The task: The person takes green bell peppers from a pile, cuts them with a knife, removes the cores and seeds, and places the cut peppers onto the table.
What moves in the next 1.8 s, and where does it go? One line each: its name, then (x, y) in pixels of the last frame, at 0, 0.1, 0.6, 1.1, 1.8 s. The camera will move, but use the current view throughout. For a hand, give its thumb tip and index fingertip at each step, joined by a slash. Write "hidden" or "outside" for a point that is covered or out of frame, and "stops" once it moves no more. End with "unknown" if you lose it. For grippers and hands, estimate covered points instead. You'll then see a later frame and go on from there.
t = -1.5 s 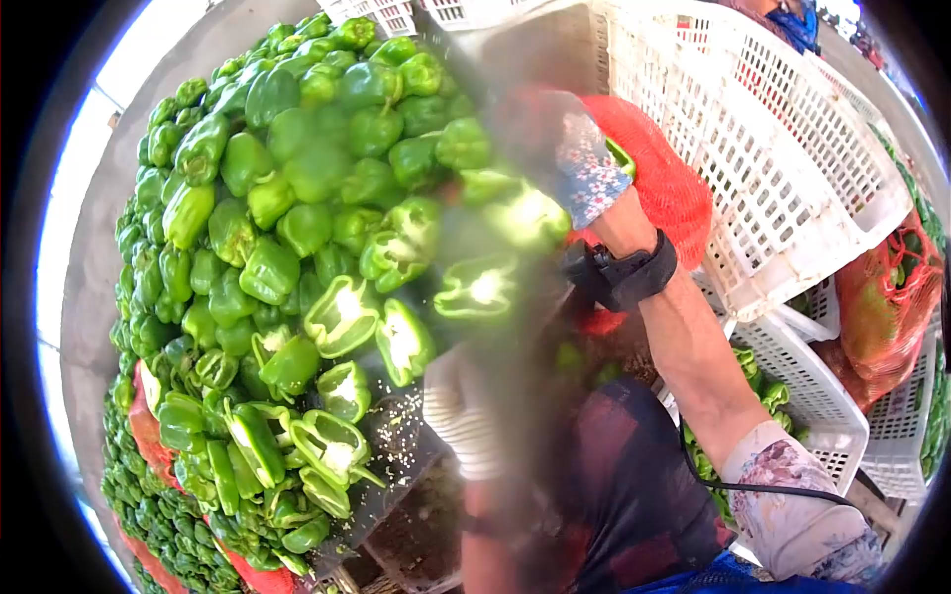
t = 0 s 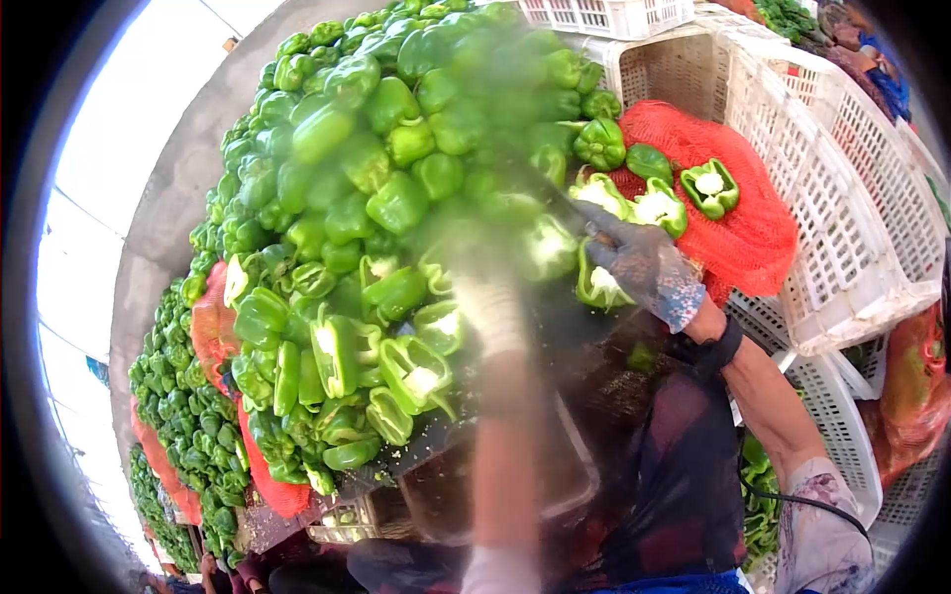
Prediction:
kitchen knife: (547, 193) (562, 181) (564, 269) (574, 360) (542, 259)
whole green bell pepper: (397, 202) (397, 202) (404, 229) (535, 341) (514, 289)
green bell pepper half: (600, 278) (600, 278) (614, 249) (619, 276) (619, 276)
left hand: (494, 246)/(482, 236) (435, 226)/(410, 217) (422, 231)/(383, 220) (517, 333)/(506, 327) (503, 303)/(494, 299)
right hand: (594, 247)/(583, 200) (604, 242)/(594, 195) (620, 295)/(601, 270) (611, 404)/(597, 348) (581, 312)/(571, 284)

